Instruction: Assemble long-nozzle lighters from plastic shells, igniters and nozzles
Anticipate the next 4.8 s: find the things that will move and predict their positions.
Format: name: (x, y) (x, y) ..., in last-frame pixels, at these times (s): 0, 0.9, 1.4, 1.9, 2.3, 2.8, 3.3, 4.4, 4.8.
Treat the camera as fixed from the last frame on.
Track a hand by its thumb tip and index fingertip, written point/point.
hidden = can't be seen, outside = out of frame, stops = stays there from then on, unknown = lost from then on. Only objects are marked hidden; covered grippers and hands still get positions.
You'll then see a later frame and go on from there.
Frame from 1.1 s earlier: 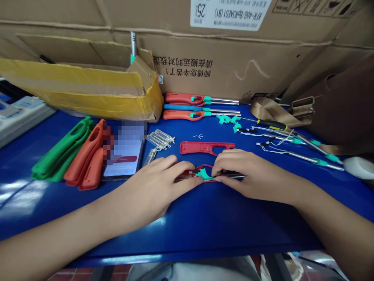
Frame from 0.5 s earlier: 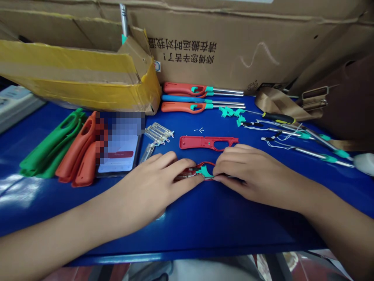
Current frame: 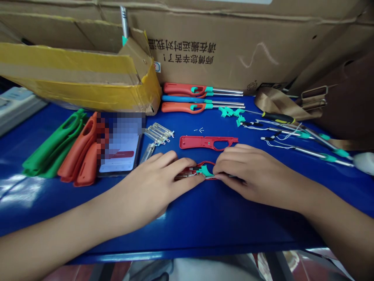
red lighter body with metal nozzle: (203, 173) (204, 173) (203, 173) (203, 173) (204, 173) (204, 174) (204, 174) (204, 171) (208, 166)
left hand: (180, 184)/(205, 177) (180, 183)/(208, 177) (178, 185)/(207, 178) (176, 184)/(209, 179) (178, 186)/(210, 179) (178, 186)/(209, 181) (177, 186)/(209, 180) (182, 184)/(207, 177) (190, 175)/(202, 160)
right hand: (218, 175)/(216, 179) (220, 176)/(214, 179) (219, 178)/(215, 181) (220, 177)/(215, 182) (220, 179)/(215, 182) (220, 177)/(214, 182) (218, 180)/(216, 183) (218, 173)/(214, 174) (225, 149)/(225, 150)

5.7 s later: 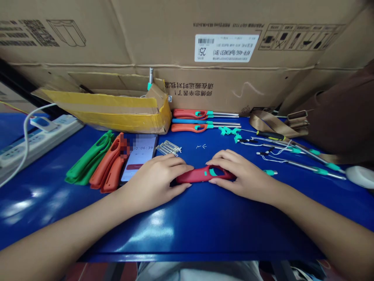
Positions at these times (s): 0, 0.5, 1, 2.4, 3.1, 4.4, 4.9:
red lighter body with metal nozzle: (205, 179) (205, 178) (204, 178) (205, 176) (206, 176) (204, 189) (208, 175)
red plastic shell cover: (202, 174) (202, 175) (201, 174) (203, 173) (204, 172) (201, 186) (204, 173)
left hand: (189, 183)/(194, 170) (192, 183)/(197, 171) (191, 182)/(196, 171) (196, 183)/(198, 171) (195, 182)/(198, 173) (200, 199)/(208, 185) (193, 187)/(200, 174)
right hand: (212, 181)/(204, 167) (214, 181)/(208, 169) (212, 180)/(206, 167) (224, 177)/(215, 176) (225, 175)/(216, 173) (221, 190)/(208, 183) (233, 172)/(225, 168)

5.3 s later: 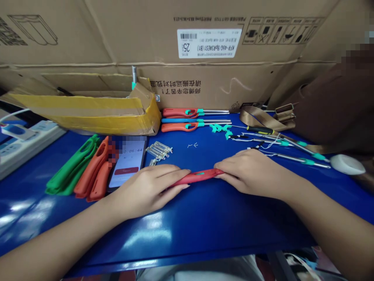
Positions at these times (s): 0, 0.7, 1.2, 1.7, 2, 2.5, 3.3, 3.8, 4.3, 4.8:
red lighter body with metal nozzle: (199, 178) (195, 158) (201, 171) (191, 170) (188, 167) (186, 167) (190, 165) (198, 170) (199, 171) (200, 173)
red plastic shell cover: (196, 176) (190, 157) (197, 169) (185, 168) (182, 167) (182, 167) (184, 165) (193, 170) (194, 170) (195, 173)
left hand: (183, 186)/(192, 173) (173, 170)/(180, 158) (182, 181)/(191, 169) (186, 179)/(183, 164) (184, 174)/(183, 170) (183, 164)/(179, 179) (184, 169)/(181, 169) (182, 179)/(186, 161) (178, 178)/(181, 167) (179, 180)/(184, 169)
right hand: (217, 175)/(219, 176) (248, 145)/(245, 144) (222, 162)/(221, 166) (221, 166)/(218, 165) (222, 159)/(219, 159) (220, 167)/(214, 163) (222, 161)/(216, 159) (223, 163)/(226, 164) (228, 167)/(222, 155) (245, 138)/(239, 130)

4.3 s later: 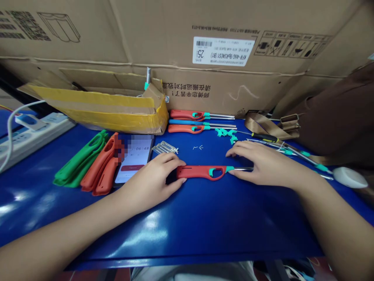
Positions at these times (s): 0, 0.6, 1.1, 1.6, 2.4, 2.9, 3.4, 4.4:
black and yellow screwdriver: (264, 137) (263, 136) (263, 136) (261, 137) (246, 144) (239, 151) (257, 138) (229, 169)
small silver screw: hidden hidden hidden hidden (201, 147) (200, 148) (203, 149) (211, 201)
left hand: (184, 178)/(187, 168) (185, 181)/(190, 170) (188, 180)/(192, 166) (187, 180)/(192, 168) (188, 182)/(193, 169) (188, 181)/(193, 168) (193, 183)/(195, 168) (191, 187)/(192, 182)
right hand: (234, 171)/(228, 159) (250, 144)/(245, 136) (261, 139)/(257, 132) (260, 139)/(258, 136) (240, 140)/(239, 143) (234, 147)/(233, 153) (250, 130)/(255, 133) (220, 151)/(227, 165)

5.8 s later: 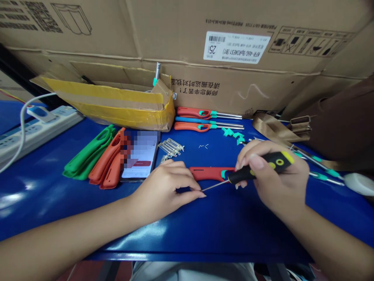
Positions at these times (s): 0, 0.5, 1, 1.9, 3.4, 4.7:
red lighter body with metal nozzle: (210, 173) (210, 173) (210, 173) (219, 181) (216, 191) (213, 192)
red plastic shell cover: (207, 173) (207, 173) (207, 173) (215, 181) (213, 191) (210, 191)
black and yellow screwdriver: (248, 172) (259, 177) (259, 178) (267, 157) (239, 175) (232, 180)
small silver screw: (201, 191) (200, 189) (200, 189) (209, 185) (201, 194) hidden
left hand: (205, 196)/(204, 195) (205, 196)/(204, 193) (205, 196)/(204, 193) (201, 195)/(209, 177) (209, 205)/(214, 188) (210, 203)/(214, 190)
right hand: (248, 156)/(244, 166) (263, 160)/(255, 169) (261, 165)/(253, 172) (268, 144)/(267, 141) (222, 181)/(233, 152) (230, 190)/(224, 145)

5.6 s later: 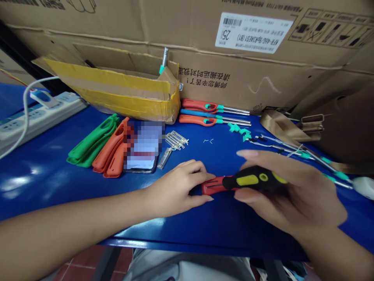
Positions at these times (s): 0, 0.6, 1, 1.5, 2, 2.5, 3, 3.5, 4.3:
black and yellow screwdriver: (245, 179) (244, 182) (242, 182) (241, 174) (243, 189) (249, 182) (245, 174) (244, 181) (242, 186)

